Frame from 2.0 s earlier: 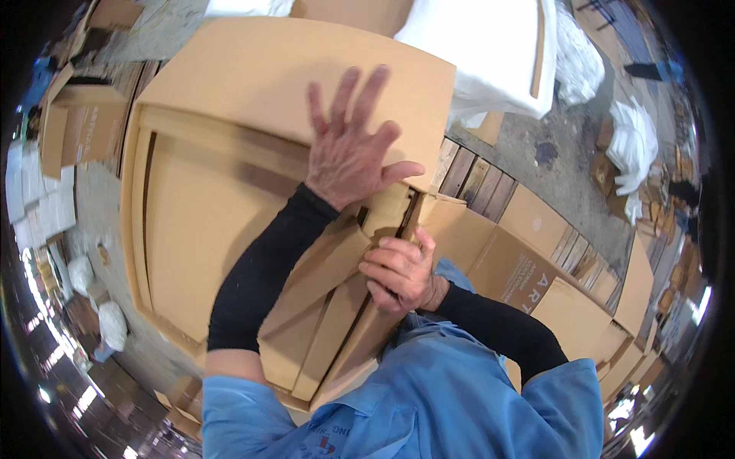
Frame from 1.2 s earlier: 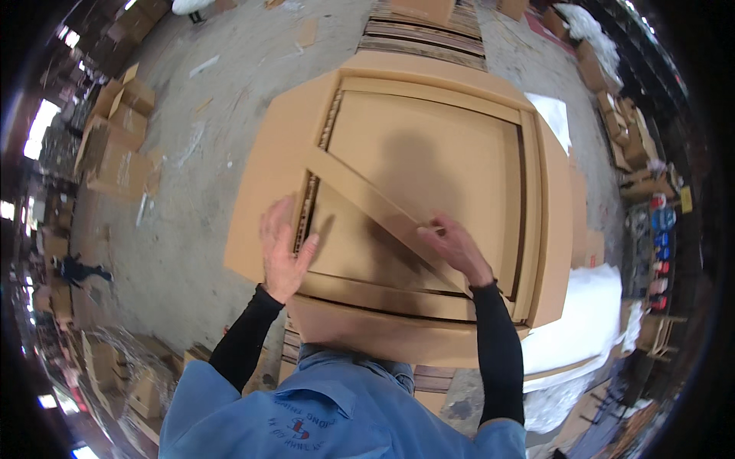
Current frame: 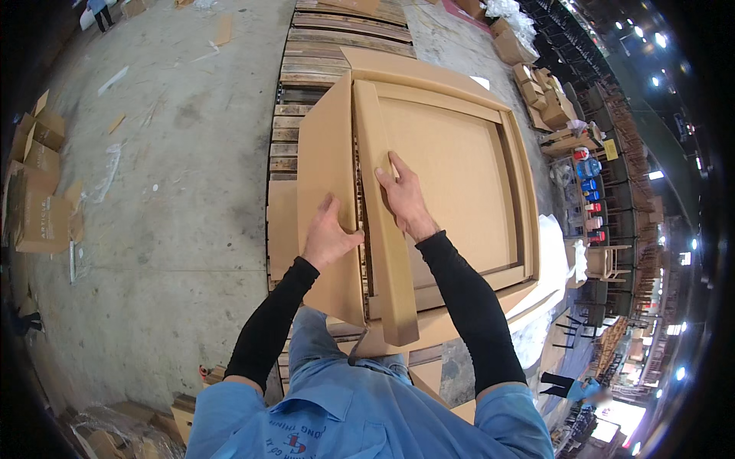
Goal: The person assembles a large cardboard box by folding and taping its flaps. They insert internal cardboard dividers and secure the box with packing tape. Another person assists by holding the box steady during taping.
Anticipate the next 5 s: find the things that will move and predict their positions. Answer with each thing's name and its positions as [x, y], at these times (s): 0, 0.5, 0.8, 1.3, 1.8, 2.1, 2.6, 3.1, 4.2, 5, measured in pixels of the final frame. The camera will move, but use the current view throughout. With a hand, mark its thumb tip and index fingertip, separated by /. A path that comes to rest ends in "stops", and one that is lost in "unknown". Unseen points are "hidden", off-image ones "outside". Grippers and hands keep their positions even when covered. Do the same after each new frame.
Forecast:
long cardboard edge strip: [384, 207] [395, 205] [390, 205] [367, 204] [345, 196] [325, 197] [359, 192] [358, 210] [349, 223] [367, 227]
left hand: [358, 235]/[333, 199] [359, 236]/[339, 201] [354, 238]/[336, 204] [344, 231]/[330, 191] [310, 68]/[313, 51] [348, 96]/[357, 86] [364, 126]/[364, 106] [365, 119]/[362, 99] [356, 121]/[355, 95] [367, 117]/[362, 103]
right hand: [377, 169]/[391, 153] [398, 166]/[401, 153] [392, 177]/[397, 162] [357, 153]/[372, 136] [330, 149]/[338, 141] [328, 186]/[337, 178] [377, 212]/[418, 192] [376, 276]/[386, 277] [357, 247]/[357, 257] [409, 231]/[440, 210]

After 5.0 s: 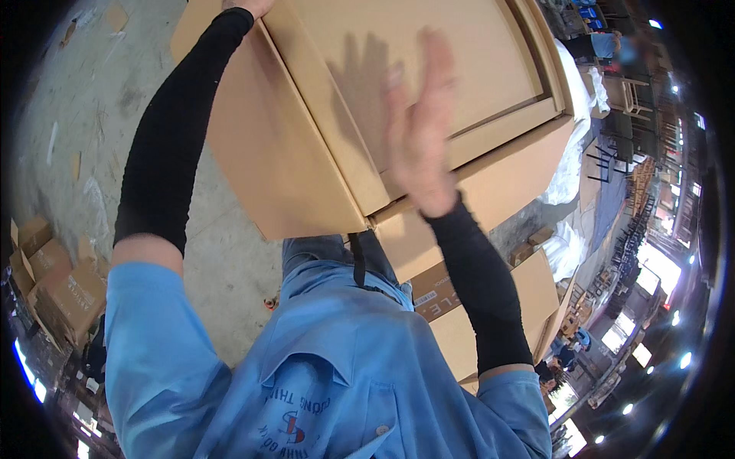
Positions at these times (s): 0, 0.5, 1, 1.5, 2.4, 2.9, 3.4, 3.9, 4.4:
long cardboard edge strip: [322, 98] [293, 52] [311, 91] stops
orange tape dispenser: [477, 399] [477, 399] [477, 399] [477, 399] [457, 388] [461, 356] [465, 285] [487, 307] [502, 319]
large ARTICLE cardboard box: [408, 75] [408, 75] [408, 75] [408, 75] [413, 44] [449, 59] [418, 70] [400, 55] [470, 102]
left hand: outside outside [235, 18]/[216, 11] [331, 138]/[328, 117] [108, 158]/[98, 148] [451, 126]/[442, 99] [339, 192]/[333, 173] [273, 202]/[304, 192] [279, 198]/[276, 176]
right hand: [382, 79]/[416, 38] [315, 30]/outside [455, 155]/[485, 145] [482, 393]/[486, 403] [464, 391]/[466, 396] [514, 419]/[517, 421] [460, 282]/[466, 270] [482, 296]/[481, 292] [500, 297]/[500, 281]

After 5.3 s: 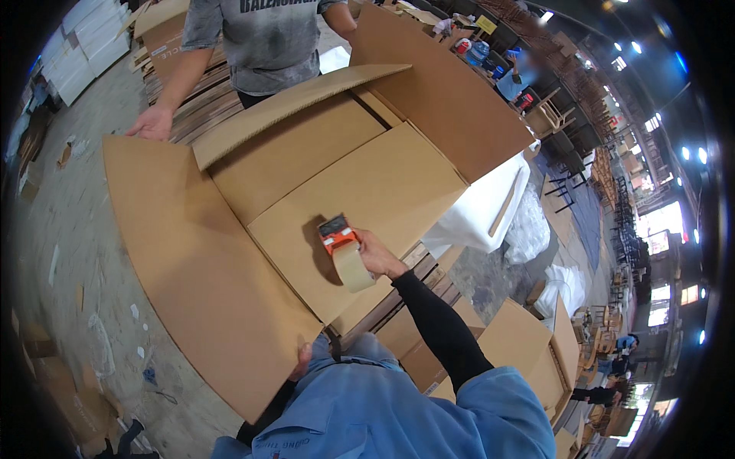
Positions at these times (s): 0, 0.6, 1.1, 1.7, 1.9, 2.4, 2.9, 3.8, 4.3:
orange tape dispenser: [345, 252] [364, 198] [387, 199] [387, 199] [387, 199] [387, 199] [387, 199] [365, 211] [423, 245]
large ARTICLE cardboard box: [322, 184] [320, 186] [343, 162] [345, 164] [347, 161] [358, 157] [354, 161] [332, 168] [325, 173]
left hand: [297, 345]/[295, 341] [288, 367]/[291, 367] [356, 238]/[317, 219] [309, 201]/[295, 194] [299, 185]/[287, 196] [289, 172]/[277, 191] [282, 174]/[276, 189] [314, 288]/[316, 283] [250, 363]/[240, 349]
right hand: [338, 254]/[332, 234] [363, 212]/[370, 195] [436, 150]/[437, 120] [438, 161]/[429, 149] [440, 156]/[431, 146] [436, 146]/[438, 155] [449, 142]/[447, 148] [364, 217]/[357, 201] [414, 253]/[399, 239]

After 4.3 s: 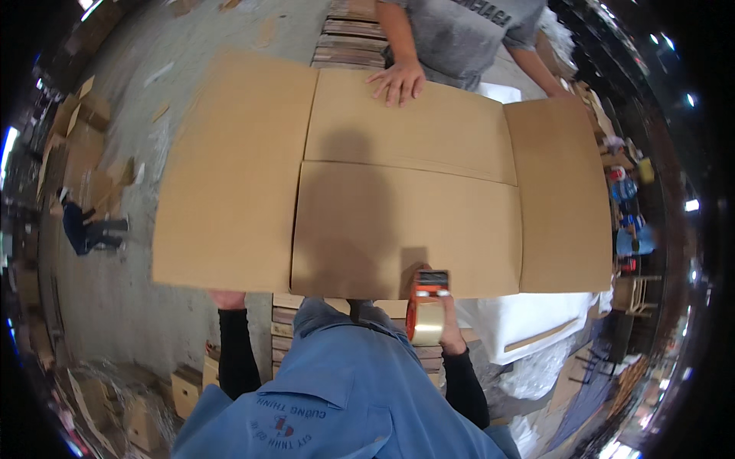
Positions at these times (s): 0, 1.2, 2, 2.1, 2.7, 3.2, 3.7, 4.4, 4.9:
orange tape dispenser: [427, 308] [510, 251] [484, 263] [482, 268] [476, 258] [426, 141] [312, 156] [438, 172] [527, 183]
large ARTICLE cardboard box: [408, 174] [410, 185] [411, 196] [413, 197] [407, 194] stops
left hand: [219, 266]/[222, 250] [416, 288]/[407, 263] [293, 218]/[275, 231] [295, 214]/[277, 227] [282, 211]/[272, 224] [287, 207]/[278, 220] [291, 206]/[281, 214] [365, 163]/[342, 170] [448, 185]/[422, 182]
right hand: [420, 306]/[420, 283] [504, 250]/[501, 240] [467, 267]/[464, 251] [467, 269]/[463, 251] [471, 256]/[460, 233] [437, 137]/[413, 114] [299, 160]/[287, 162] [430, 168]/[419, 168] [521, 190]/[507, 187]

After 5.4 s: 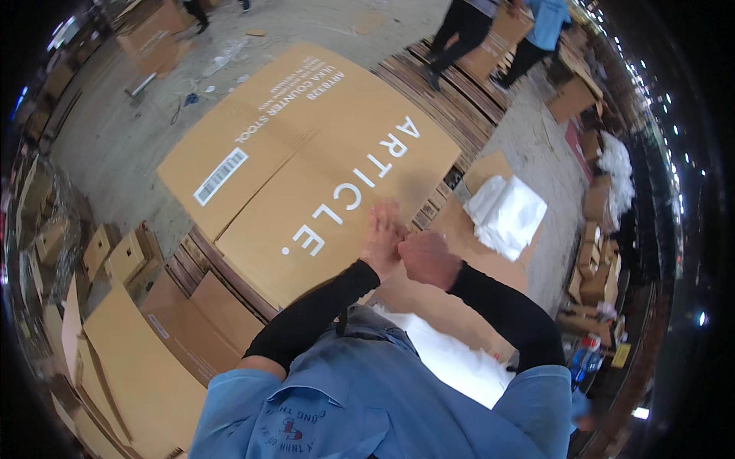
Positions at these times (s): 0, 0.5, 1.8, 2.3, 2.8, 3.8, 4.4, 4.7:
orange tape dispenser: [444, 214] [484, 211] [237, 248] [214, 229] [283, 145] [404, 73] [392, 82] [395, 74]
left hand: [399, 242]/[395, 222] [410, 265]/[409, 248] [308, 164]/[277, 169] [305, 173]/[276, 178] [306, 188]/[270, 195] [406, 121]/[376, 127] [413, 131]/[382, 128] [423, 114]/[403, 113]
right hand: [416, 268]/[410, 258] [486, 209]/[477, 195] [232, 257]/[231, 253] [209, 225]/[207, 231] [307, 129]/[288, 145] [423, 72]/[412, 71] [395, 102]/[392, 104] [396, 73]/[383, 73]

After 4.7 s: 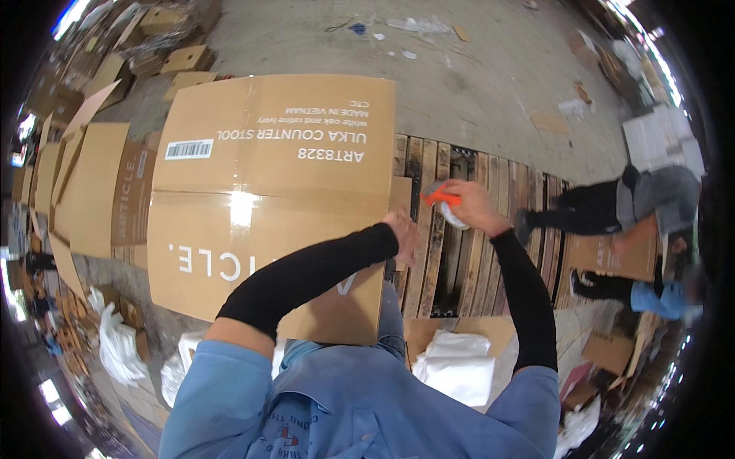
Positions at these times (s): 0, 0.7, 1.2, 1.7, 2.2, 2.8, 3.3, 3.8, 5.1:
orange tape dispenser: [448, 204] [411, 145] [444, 154] [409, 277] [413, 291] [431, 300] [441, 305] [434, 84] [394, 253]
left hand: [415, 269]/[410, 245] [384, 199]/[371, 162] [397, 199]/[372, 173] [359, 142]/[347, 136] [330, 235]/[318, 214] [380, 316]/[366, 284] [406, 238]/[400, 212] [368, 105]/[360, 96] [403, 85]/[395, 75]
right hand: [449, 204]/[439, 191] [425, 158]/[415, 156] [418, 175]/[419, 172] [434, 292]/[415, 281] [433, 306]/[415, 298] [400, 298]/[402, 294] [446, 308]/[451, 294] [434, 84]/[442, 71] [399, 269]/[404, 242]

